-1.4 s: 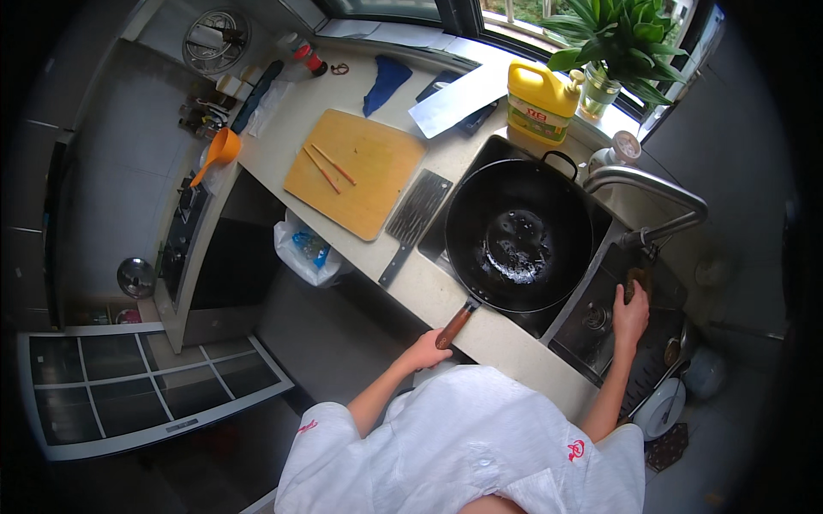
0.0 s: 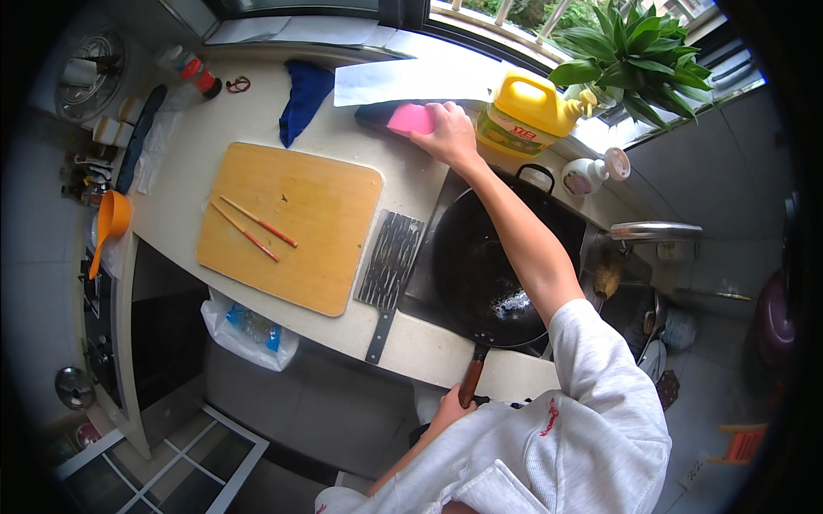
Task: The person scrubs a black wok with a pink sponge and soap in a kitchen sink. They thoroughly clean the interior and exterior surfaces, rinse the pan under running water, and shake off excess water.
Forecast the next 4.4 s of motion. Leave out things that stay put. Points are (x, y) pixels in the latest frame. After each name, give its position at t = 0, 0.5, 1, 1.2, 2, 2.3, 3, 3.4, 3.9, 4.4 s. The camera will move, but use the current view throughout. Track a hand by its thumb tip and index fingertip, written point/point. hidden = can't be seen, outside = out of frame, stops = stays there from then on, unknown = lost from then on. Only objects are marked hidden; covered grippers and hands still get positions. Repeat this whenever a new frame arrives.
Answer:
pink sponge: (410, 120) (474, 242) (529, 269) (558, 198) (566, 139) (568, 138) (573, 139) (571, 135) (562, 134) (551, 133)
left hand: (475, 401)/(465, 393) (463, 381)/(440, 360) (537, 242)/(540, 227) (555, 141)/(558, 128) (567, 91)/(561, 99) (568, 90)/(564, 104) (567, 97)/(561, 105) stops
right hand: (413, 133)/(429, 107) (477, 266)/(486, 231) (555, 244)/(514, 253) (583, 196)/(550, 183) (596, 142)/(560, 125) (604, 144)/(565, 133) (605, 128)/(576, 142) (605, 125)/(575, 139) (595, 121)/(566, 134) (586, 122)/(559, 131)

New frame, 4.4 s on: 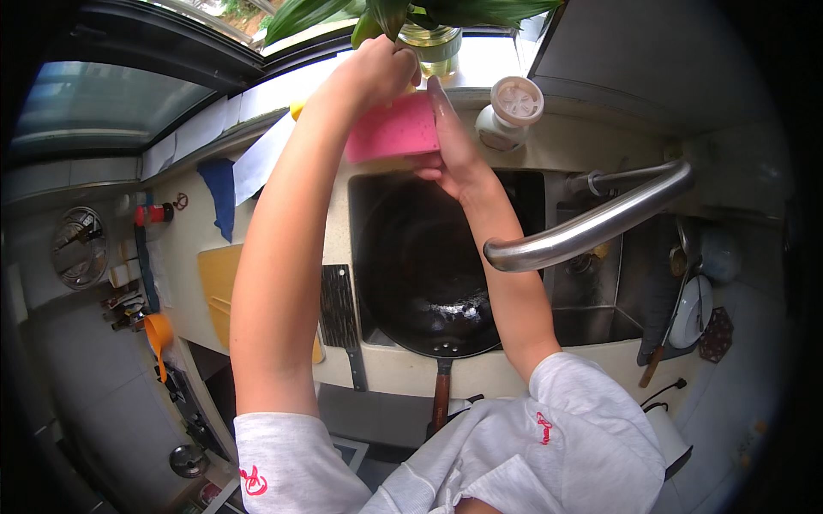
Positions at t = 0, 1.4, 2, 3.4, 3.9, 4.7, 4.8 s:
black wok with wooden handle: (437, 267) (437, 267) (437, 267) (448, 249) (452, 244) (444, 259) (444, 262)
pink sponge: (392, 128) (362, 140) (376, 147) (501, 273) (491, 284) (507, 324) (514, 315)
left hand: (404, 59)/(409, 75) (402, 58)/(406, 81) (423, 45)/(419, 54) (460, 383)/(455, 383) (461, 381)/(452, 373) (449, 399)/(444, 394) (450, 403)/(445, 400)
right hand: (437, 77)/(405, 117) (399, 104)/(360, 134) (416, 110)/(378, 134) (530, 283)/(504, 261) (520, 301)/(492, 267) (545, 333)/(505, 316) (551, 324)/(515, 306)

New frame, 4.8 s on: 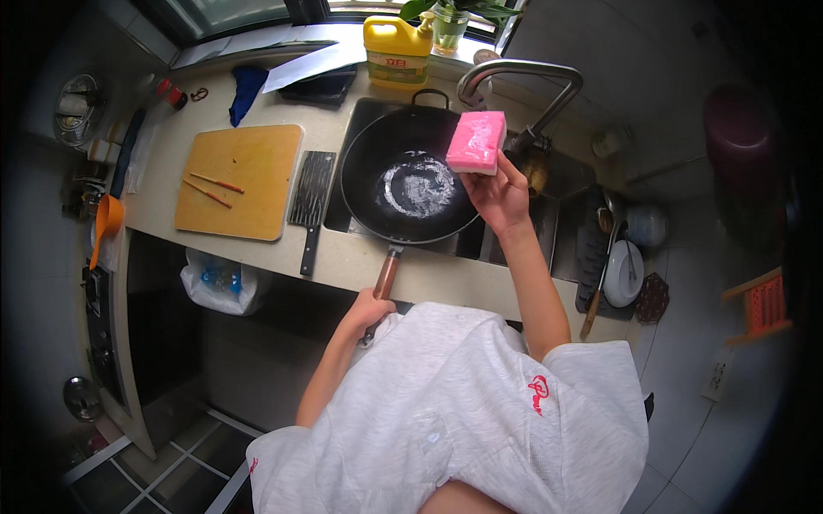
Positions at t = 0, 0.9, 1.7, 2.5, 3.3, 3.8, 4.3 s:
black wok with wooden handle: (411, 175) (424, 168) (429, 161) (425, 165) (419, 184) (408, 177) (413, 179)
pink sponge: (476, 143) (506, 110) (505, 105) (519, 113) (524, 110) (439, 171) (382, 135)
right hand: (501, 150)/(476, 138) (531, 135)/(503, 101) (530, 131)/(497, 93) (537, 140)/(512, 91) (537, 138)/(512, 85) (443, 172)/(449, 158) (379, 140)/(389, 128)

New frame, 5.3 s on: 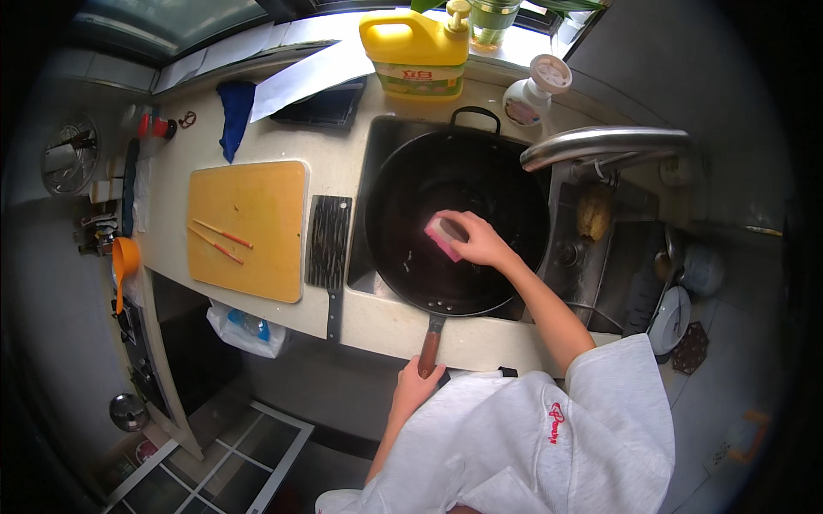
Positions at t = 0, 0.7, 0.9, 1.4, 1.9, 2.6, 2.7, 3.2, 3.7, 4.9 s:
pink sponge: (446, 234) (469, 217) (462, 210) (469, 225) (456, 211) (462, 208) (463, 209) (451, 201) (432, 235) (494, 203)
left hand: (443, 366)/(431, 368) (413, 462)/(409, 463) (402, 463)/(402, 461) (423, 367)/(412, 367) (436, 365)/(423, 371) (387, 443)/(384, 443) (386, 441)/(383, 441) (434, 369)/(418, 375) (431, 368)/(420, 374) (437, 366)/(430, 380)
right hand: (457, 241)/(440, 209) (473, 195)/(464, 191) (461, 188)/(456, 182) (473, 199)/(464, 203) (466, 181)/(450, 194) (462, 186)/(458, 191) (461, 188)/(456, 192) (449, 227)/(442, 211) (440, 241)/(432, 231) (492, 220)/(490, 206)

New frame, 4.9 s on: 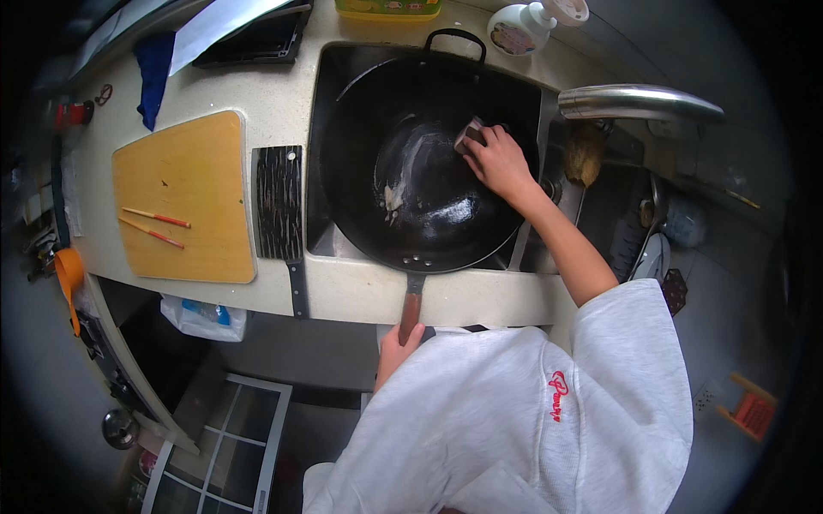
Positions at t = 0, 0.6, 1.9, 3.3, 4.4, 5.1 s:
black wok with wooden handle: (424, 164) (415, 158) (414, 155) (426, 154) (413, 149) (416, 151)
pink sponge: (472, 137) (430, 209) (468, 187) (395, 160) (440, 240) (503, 151)
right hand: (470, 157)/(467, 141) (440, 215)/(439, 206) (467, 200)/(461, 195) (411, 168)/(401, 158) (444, 238)/(440, 235) (493, 191)/(495, 189)

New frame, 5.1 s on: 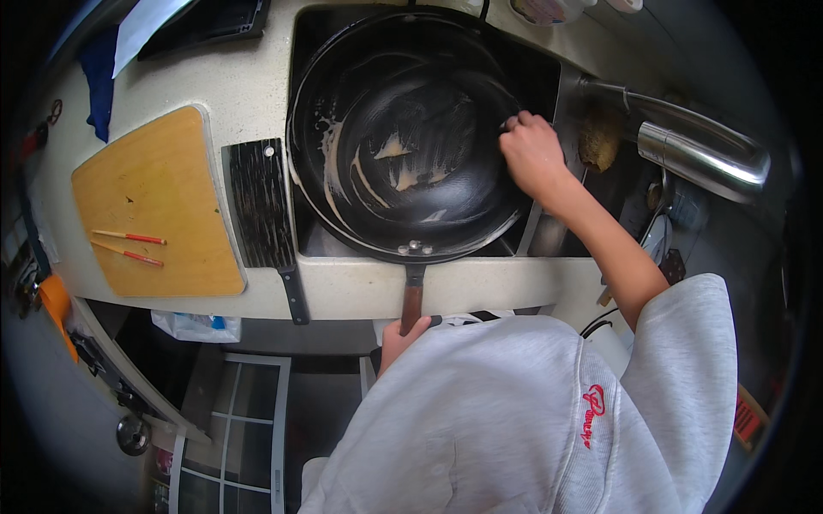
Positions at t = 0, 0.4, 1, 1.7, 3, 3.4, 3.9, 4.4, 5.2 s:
pink sponge: (512, 127) (435, 191) (482, 88) (510, 149) (413, 221) (297, 220) (348, 68) (378, 142) (385, 161)
right hand: (500, 172)/(502, 168) (428, 220)/(425, 213) (473, 116)/(466, 102) (524, 146)/(525, 141) (439, 213)/(426, 210) (347, 217)/(329, 222) (372, 108)/(366, 96) (416, 165)/(406, 156) (417, 162)/(399, 153)

